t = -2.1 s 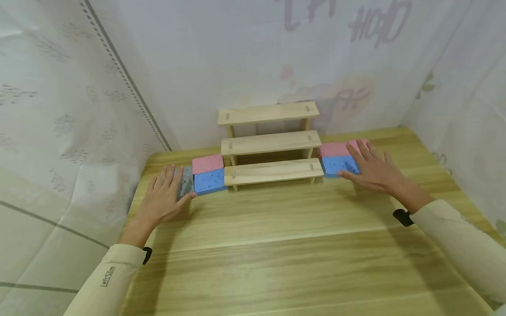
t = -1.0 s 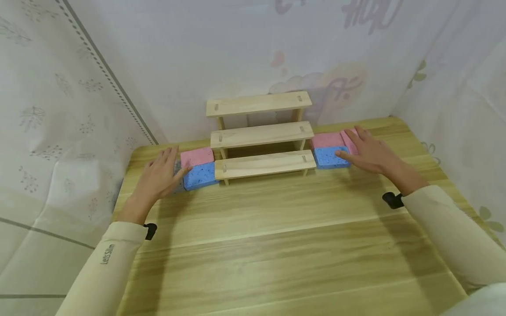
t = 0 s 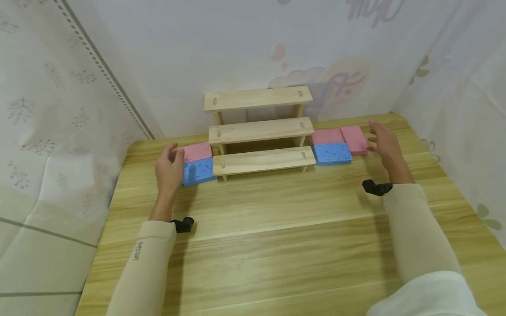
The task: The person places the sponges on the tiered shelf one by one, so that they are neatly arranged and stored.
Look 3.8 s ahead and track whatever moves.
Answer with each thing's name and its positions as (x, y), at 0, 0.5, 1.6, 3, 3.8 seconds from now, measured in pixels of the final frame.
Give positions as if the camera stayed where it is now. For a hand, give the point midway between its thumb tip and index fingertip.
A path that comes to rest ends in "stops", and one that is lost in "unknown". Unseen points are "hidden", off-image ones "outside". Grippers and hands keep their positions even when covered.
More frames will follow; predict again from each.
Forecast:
pink sponge: (354, 140) (354, 140) (354, 140) (364, 122) (354, 100)
left hand: (172, 145) (182, 150) (206, 160) stops
right hand: (367, 119) (374, 131) (357, 145) (377, 121) (370, 95)

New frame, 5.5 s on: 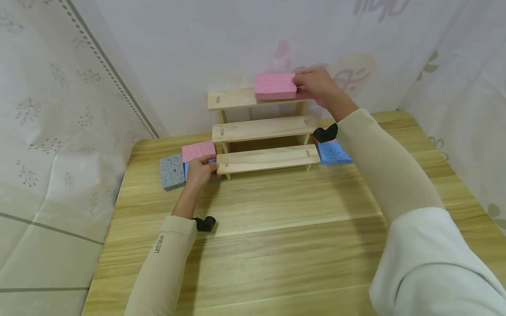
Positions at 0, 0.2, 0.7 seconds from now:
pink sponge: hidden (268, 87) (257, 89)

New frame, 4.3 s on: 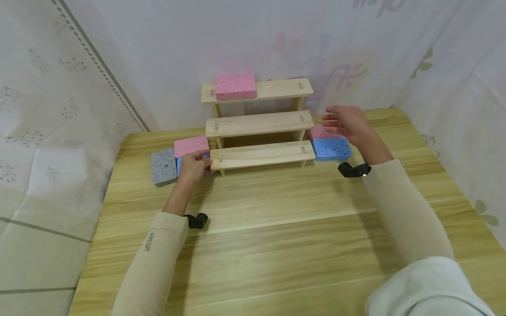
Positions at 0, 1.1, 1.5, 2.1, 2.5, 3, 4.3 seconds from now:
blue sponge: (332, 148) (332, 148) (332, 148) (332, 148) (332, 149) (335, 149) (343, 99)

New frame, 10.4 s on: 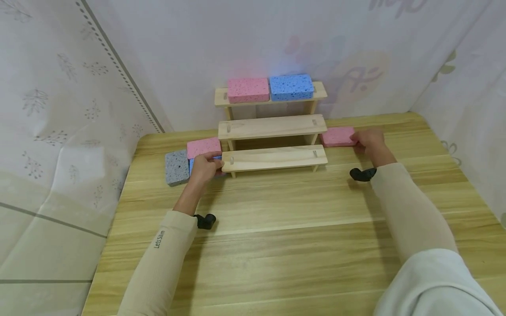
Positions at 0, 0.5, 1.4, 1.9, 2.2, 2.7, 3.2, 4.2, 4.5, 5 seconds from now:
pink sponge: (339, 136) (342, 135) (352, 123) (350, 115) (340, 113) (323, 113) (304, 116) (293, 121) stops
left hand: (215, 157) (215, 157) (216, 157) (216, 157) (216, 157) (216, 156) (215, 156) (215, 156) (215, 156) (196, 152)
right hand: (348, 138) (351, 134) (362, 117) (360, 109) (351, 106) (334, 105) (315, 109) (305, 114) (306, 115) (314, 114)

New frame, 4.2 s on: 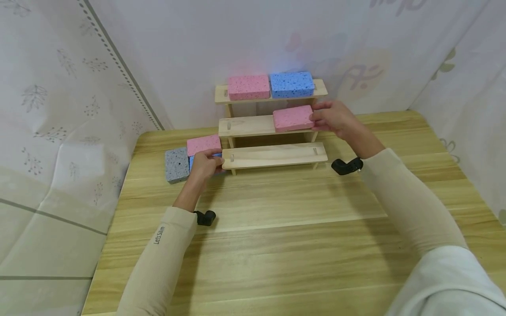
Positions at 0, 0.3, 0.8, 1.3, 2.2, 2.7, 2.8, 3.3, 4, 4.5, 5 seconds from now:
gray sponge: (177, 165) (177, 165) (177, 165) (177, 165) (177, 165) (177, 164) (178, 164) (175, 164) (163, 159) (171, 146) (199, 132)
left hand: (215, 154) (215, 154) (196, 149) (164, 151) (153, 170) (160, 171) (160, 171) (156, 168) (138, 157) (141, 140) (169, 123)
right hand: (305, 112) (306, 113) (314, 112) (326, 119) (323, 146) (317, 150) stops

